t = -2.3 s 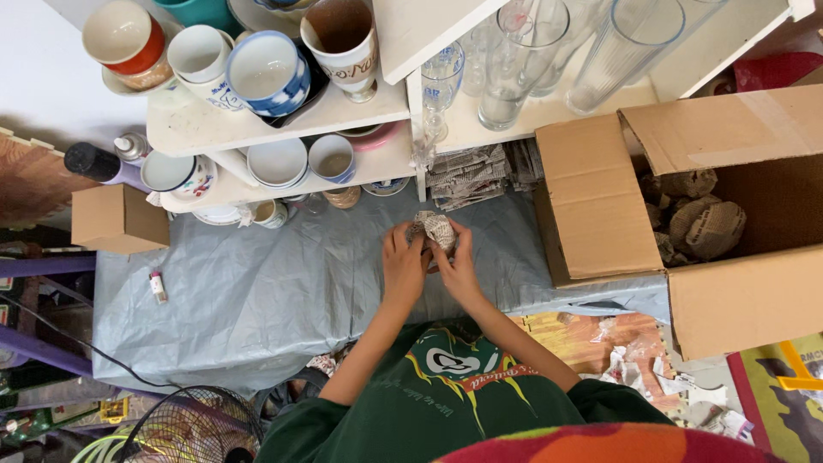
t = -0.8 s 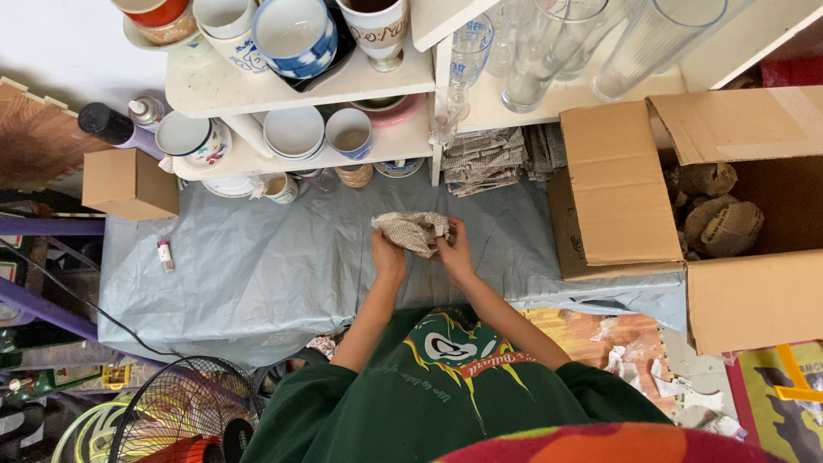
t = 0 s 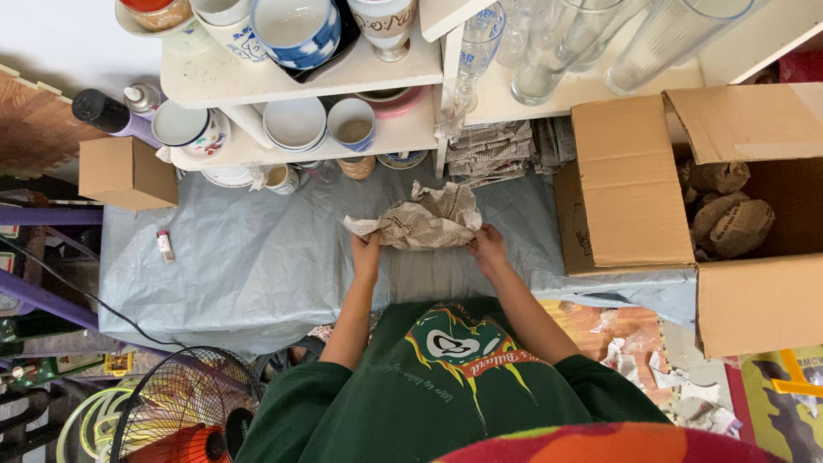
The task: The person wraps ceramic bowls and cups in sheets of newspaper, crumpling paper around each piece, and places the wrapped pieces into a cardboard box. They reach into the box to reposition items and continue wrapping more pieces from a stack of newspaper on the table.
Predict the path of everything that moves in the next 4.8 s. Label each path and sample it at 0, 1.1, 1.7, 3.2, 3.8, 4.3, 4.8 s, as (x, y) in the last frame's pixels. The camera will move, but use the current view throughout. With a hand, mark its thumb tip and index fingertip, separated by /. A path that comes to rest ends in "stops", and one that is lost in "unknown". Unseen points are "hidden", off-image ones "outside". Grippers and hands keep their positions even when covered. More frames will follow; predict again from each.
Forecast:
small beige ceramic cup: hidden (424, 228) (410, 241) (272, 218) (252, 203) stops
crumpled newspaper sheet: (422, 221) (422, 248) (428, 247) (435, 226) (439, 233) (426, 234) (425, 245)
left hand: (377, 226)/(365, 216) (390, 292)/(402, 279) (405, 241)/(401, 247) (265, 220)/(257, 222) (236, 201)/(228, 210) (424, 235)/(425, 218) (404, 224)/(393, 206)
right hand: (472, 221)/(472, 218) (431, 231)/(439, 216) (419, 234)/(420, 229) (428, 251)/(436, 216) (427, 263)/(432, 220) (423, 253)/(414, 218) (462, 307)/(440, 276)

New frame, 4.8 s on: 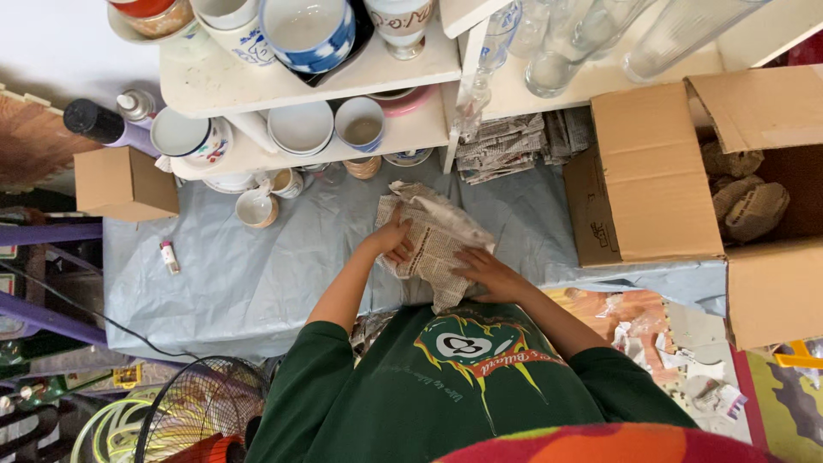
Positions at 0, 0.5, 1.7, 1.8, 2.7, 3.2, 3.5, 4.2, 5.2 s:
crumpled newspaper sheet: (435, 240) (440, 217) (456, 214) (457, 215) (441, 214) (437, 211) (433, 226) (432, 227) (424, 229)
left hand: (413, 220)/(400, 203) (403, 231)/(398, 212) (411, 233)/(398, 223) (404, 233)/(402, 232) (381, 210)/(360, 201) (451, 254)/(452, 226) (419, 260)/(410, 220) (390, 248)/(391, 244) (385, 250)/(371, 250)
right hand: (475, 301)/(452, 272) (474, 227)/(477, 211) (426, 248)/(424, 217) (425, 254)/(423, 218) (419, 262)/(408, 223) (428, 263)/(412, 225) (486, 237)/(466, 207) (459, 211)/(459, 204) (406, 269)/(391, 251)

